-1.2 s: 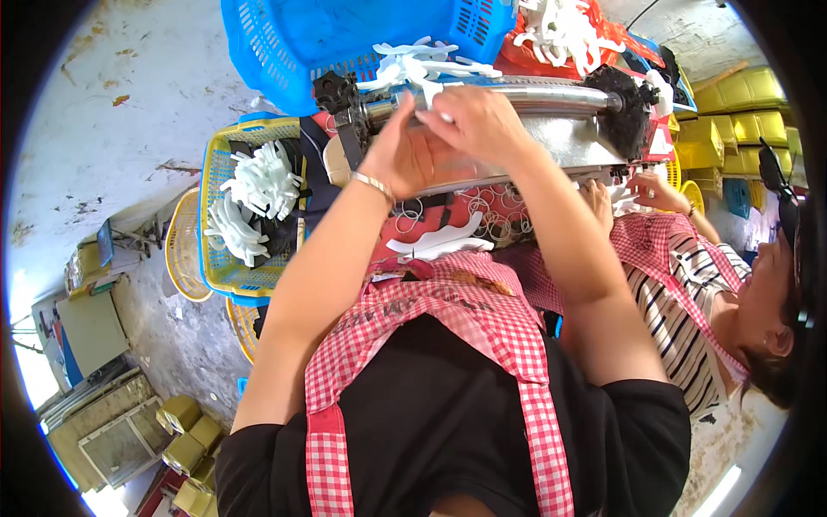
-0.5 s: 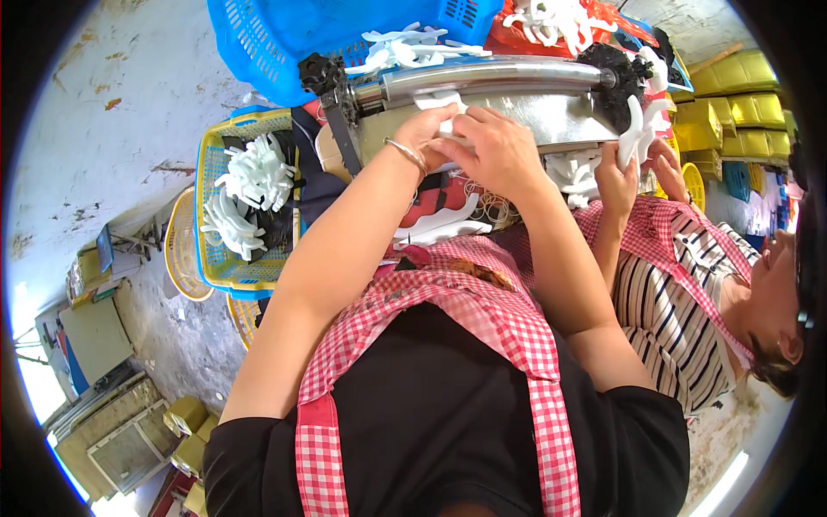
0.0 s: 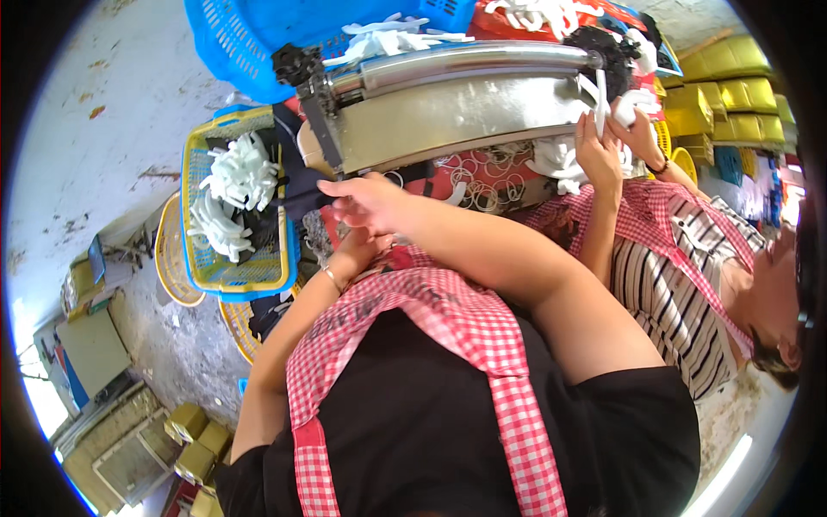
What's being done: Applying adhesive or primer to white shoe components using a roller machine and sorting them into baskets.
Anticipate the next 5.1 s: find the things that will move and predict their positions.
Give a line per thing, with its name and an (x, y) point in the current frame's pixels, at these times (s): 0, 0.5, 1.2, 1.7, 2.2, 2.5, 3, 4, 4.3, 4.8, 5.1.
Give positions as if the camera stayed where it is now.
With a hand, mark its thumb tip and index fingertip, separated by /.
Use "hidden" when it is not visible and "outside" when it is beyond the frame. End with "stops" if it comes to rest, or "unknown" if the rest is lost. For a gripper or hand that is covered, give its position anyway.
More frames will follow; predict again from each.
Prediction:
white curved shoe pieces: hidden hidden (443, 214) (415, 184) (446, 122) (442, 101) (424, 132) hidden hidden hidden hidden
white curved shoe pieces: hidden hidden hidden (432, 221) (432, 221) (432, 221) (434, 215) (437, 207) (429, 174) (437, 167) (448, 132)
left hand: (392, 241)/(396, 236) (387, 240)/(392, 231) (422, 215)/(430, 195) (423, 200)/(431, 200) (448, 104)/(469, 109) (439, 101)/(469, 127) (439, 153)/(452, 152) (434, 218)/(436, 187) (438, 183)/(451, 182) (429, 132)/(459, 142) (438, 97)/(461, 103)
right hand: (325, 184)/(342, 197) (325, 185)/(344, 194) (460, 228)/(460, 210) (448, 176)/(442, 142) (414, 53)/(416, 43) (389, 45)/(413, 52) (410, 194)/(431, 175) (463, 202)/(457, 189) (455, 157)/(446, 128) (445, 120)/(455, 83) (412, 54)/(415, 44)

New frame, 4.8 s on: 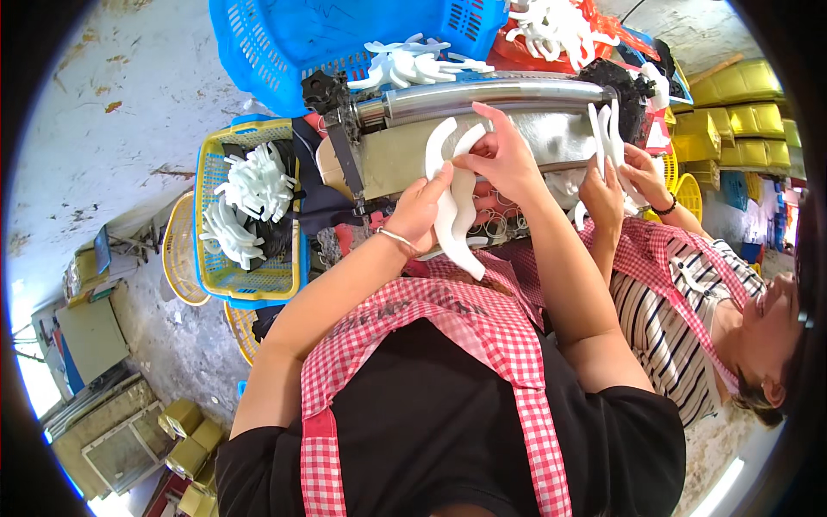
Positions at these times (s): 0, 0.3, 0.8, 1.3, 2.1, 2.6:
white curved shoe pieces: (452, 196) (464, 162) (445, 101) (444, 139) hidden hidden
white curved shoe pieces: hidden (438, 242) (438, 242) (438, 242) (456, 231) (447, 199)
left hand: (448, 164)/(475, 175) (458, 127)/(479, 134) (437, 93)/(471, 113) (460, 151)/(472, 155) (435, 230)/(445, 216) (444, 207)/(461, 188)
right hand: (464, 153)/(476, 115) (435, 82)/(437, 70) (425, 143)/(445, 130) (438, 192)/(456, 176) (476, 242)/(480, 233) (477, 160)/(482, 125)

